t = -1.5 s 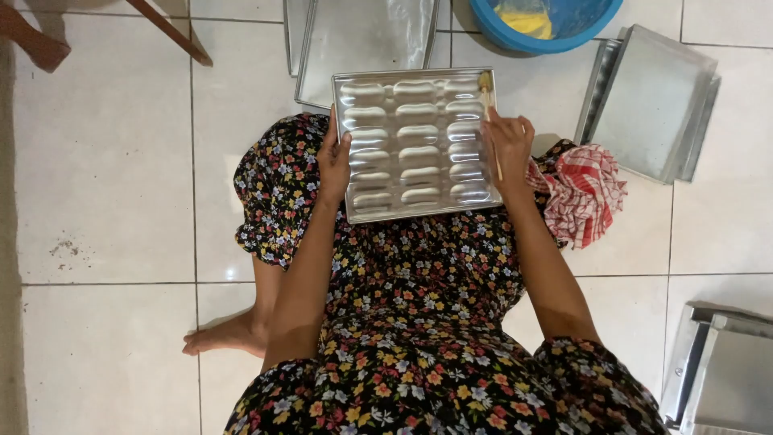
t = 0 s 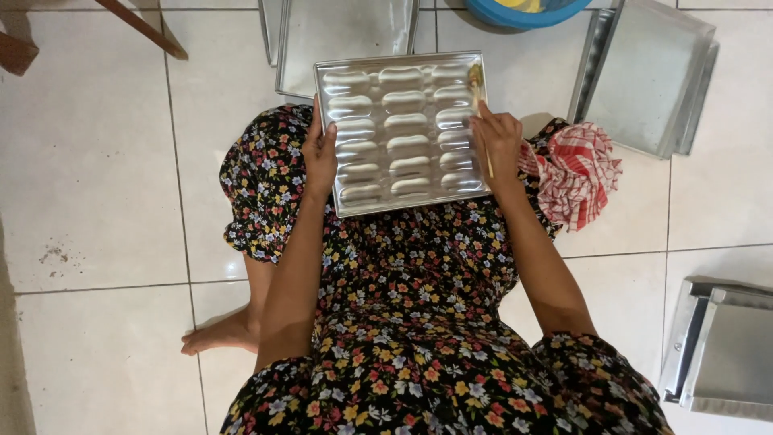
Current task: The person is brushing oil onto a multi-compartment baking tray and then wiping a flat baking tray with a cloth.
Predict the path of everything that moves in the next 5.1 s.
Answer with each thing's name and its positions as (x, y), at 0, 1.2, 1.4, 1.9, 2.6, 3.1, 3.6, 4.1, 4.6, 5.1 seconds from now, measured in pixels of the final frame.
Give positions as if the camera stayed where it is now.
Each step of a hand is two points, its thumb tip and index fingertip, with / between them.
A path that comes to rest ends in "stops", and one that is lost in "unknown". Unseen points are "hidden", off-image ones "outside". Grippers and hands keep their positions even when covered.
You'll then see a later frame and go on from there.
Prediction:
multi-compartment metal baking tray: (405, 133) (409, 133) (408, 133) (412, 142) (417, 149) (423, 152) (428, 152) (424, 153) stops
wooden-handled pastry brush: (483, 123) (481, 183) (476, 110) (478, 128) (478, 133) (401, 146) (391, 147) (366, 175) (414, 155) (463, 153)
left hand: (332, 123)/(316, 97) (338, 119)/(322, 92) (339, 121)/(321, 93) (341, 144)/(311, 67) (345, 115)/(323, 75) (331, 98)/(332, 78) (339, 98)/(342, 76) (336, 98)/(335, 83) (329, 92)/(330, 81) (325, 91)/(328, 79)
right hand: (468, 120)/(468, 119) (470, 181)/(466, 180) (463, 105)/(460, 109) (463, 128)/(460, 124) (465, 136)/(463, 132) (392, 147)/(388, 140) (381, 146)/(378, 139) (350, 176)/(349, 173) (399, 152)/(404, 149) (453, 142)/(455, 145)

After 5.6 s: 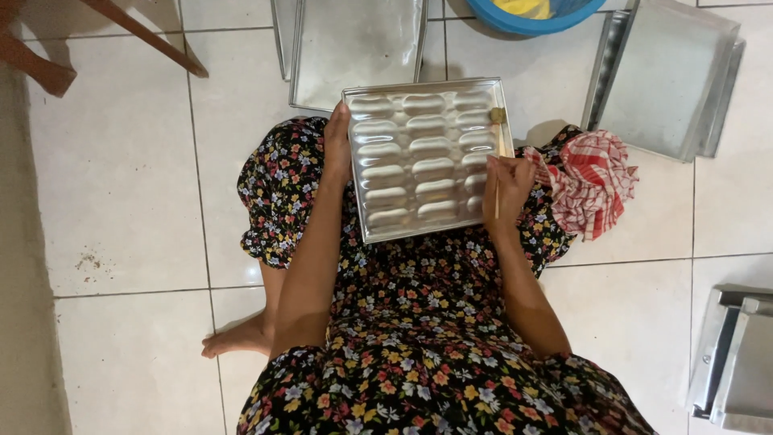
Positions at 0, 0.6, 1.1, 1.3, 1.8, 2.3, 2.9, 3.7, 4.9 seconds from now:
multi-compartment metal baking tray: (430, 158) (428, 158) (431, 155) (435, 155) (431, 153) (431, 154) (435, 146) stops
wooden-handled pastry brush: (498, 164) (497, 171) (497, 188) (420, 211) (459, 194) (484, 181) (476, 192) (407, 228) (433, 239)
left hand: (342, 109)/(351, 96) (344, 116)/(343, 101) (343, 115)/(344, 101) (345, 115)/(346, 101) (345, 106)/(342, 96) (346, 107)/(344, 96) (360, 115)/(358, 99) (362, 115)/(351, 103) (355, 113)/(353, 110)
right hand: (486, 158)/(496, 159) (480, 161)/(487, 173) (480, 175)/(485, 187) (406, 211)/(414, 210) (453, 192)/(457, 192) (471, 177)/(477, 181) (463, 183)/(464, 185) (400, 232)/(405, 232) (424, 238)/(428, 239)

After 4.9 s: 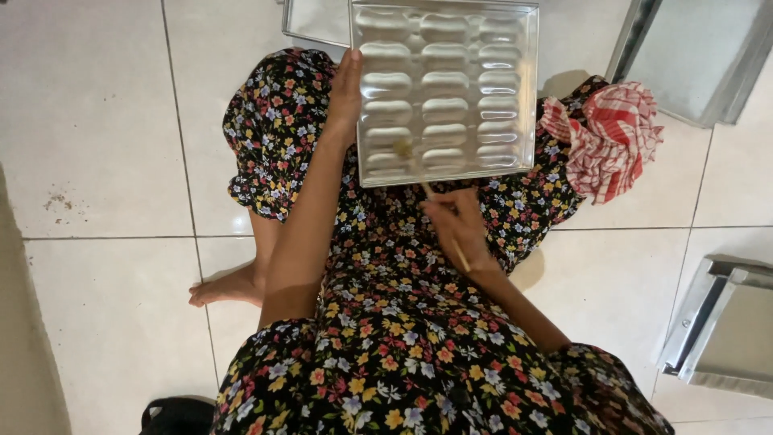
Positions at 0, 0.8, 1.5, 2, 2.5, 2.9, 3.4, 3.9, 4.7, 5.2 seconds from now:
multi-compartment metal baking tray: (444, 93) (448, 90) (445, 94) (439, 105) (439, 81) (472, 107) (460, 118) (479, 112) (450, 91) (447, 100)
wooden-handled pastry brush: (435, 207) (501, 193) (550, 186) (425, 170) (424, 76) (478, 79) (473, 89) (463, 59) (490, 55) (490, 63)
left hand: (354, 54)/(351, 49) (361, 57)/(360, 43) (356, 57)/(347, 34) (351, 67)/(334, 37) (325, 81)/(306, 51) (412, 158)/(354, 130) (435, 15)/(426, 22) (405, 70)/(395, 22) (377, 51)/(358, 15) (363, 48)/(365, 27)
right hand: (426, 205)/(430, 206) (497, 203)/(485, 197) (545, 198)/(537, 191) (420, 179)/(414, 171) (418, 73)/(420, 69) (466, 75)/(470, 71) (461, 89)/(463, 83) (456, 55)/(457, 48) (487, 49)/(486, 46) (486, 66)/(487, 56)

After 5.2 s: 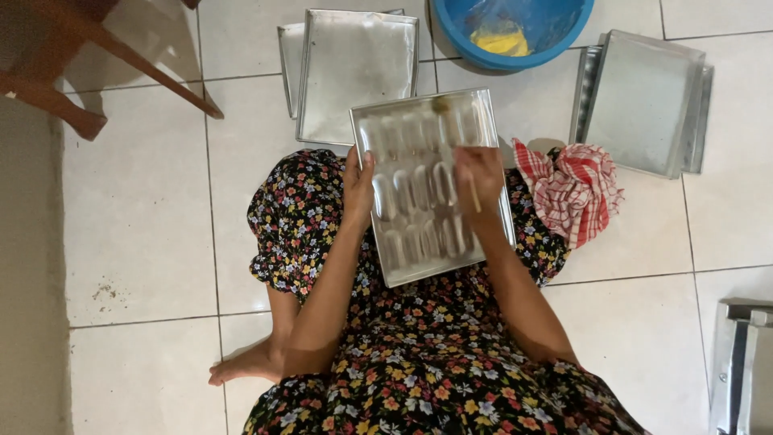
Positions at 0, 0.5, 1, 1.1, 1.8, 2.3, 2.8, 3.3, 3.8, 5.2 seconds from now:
wooden-handled pastry brush: (460, 156) (392, 187) (407, 176) (406, 170) (394, 180) (421, 206) (442, 269) (448, 274) (469, 167) (398, 209)
left hand: (363, 156)/(364, 141) (361, 153)/(367, 147) (365, 151)/(369, 135) (361, 151)/(368, 135) (366, 152)/(369, 139) (367, 153)/(362, 133) (364, 154)/(358, 133) (376, 150)/(347, 121) (363, 145)/(347, 118) (352, 143)/(348, 114)
right hand: (457, 159)/(457, 152) (381, 189)/(378, 186) (396, 177)/(396, 173) (395, 166)/(394, 159) (383, 181)/(382, 181) (412, 207)/(413, 209) (436, 266)/(432, 266) (445, 268)/(439, 275) (464, 164)/(462, 160) (386, 207)/(387, 208)

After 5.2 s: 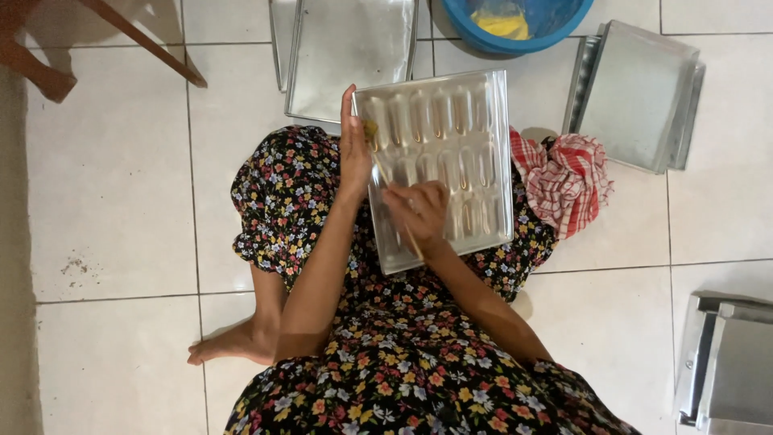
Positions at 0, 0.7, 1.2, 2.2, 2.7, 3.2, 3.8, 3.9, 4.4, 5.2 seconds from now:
wooden-handled pastry brush: (396, 192) (407, 192) (416, 250) (498, 199) (474, 201) (454, 195) (456, 161) (504, 150) (483, 158) (466, 185)
left hand: (351, 120)/(349, 88) (359, 119)/(358, 90) (361, 116)/(357, 90) (360, 124)/(346, 98) (358, 125)/(344, 98) (348, 129)/(343, 102) (353, 131)/(349, 103) (352, 132)/(347, 104) (351, 135)/(345, 107) (386, 143)/(351, 100)
right hand: (384, 189)/(385, 190) (398, 193)/(399, 188) (404, 250)/(403, 247) (493, 195)/(494, 190) (469, 196)/(477, 199) (454, 195)/(456, 188) (450, 154)/(449, 154) (501, 147)/(502, 144) (479, 153)/(481, 153) (460, 182)/(459, 188)

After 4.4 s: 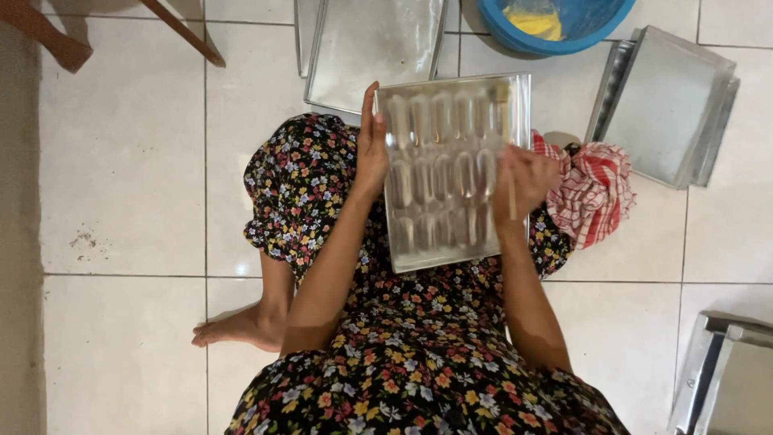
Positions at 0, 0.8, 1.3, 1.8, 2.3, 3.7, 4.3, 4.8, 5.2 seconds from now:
multi-compartment metal baking tray: (455, 172) (458, 161) (447, 118) (440, 104) (445, 104) (433, 114) (472, 130) (475, 131) (439, 100)
wooden-handled pastry brush: (507, 153) (487, 179) (420, 227) (422, 220) (442, 235) (518, 215) (446, 124) (444, 110) (434, 215)
left hand: (378, 116)/(373, 86) (412, 128)/(380, 80) (375, 83)/(350, 43) (362, 60)/(335, 20) (372, 64)/(343, 25) (343, 71)/(323, 42) (393, 88)/(377, 51) (385, 92)/(372, 53) (340, 71)/(323, 39)
right hand: (504, 148)/(505, 148) (482, 176)/(479, 181) (410, 230)/(410, 228) (409, 226)/(407, 222) (421, 238)/(420, 220) (502, 225)/(498, 218) (432, 120)/(433, 113) (432, 106)/(432, 103) (422, 212)/(420, 210)

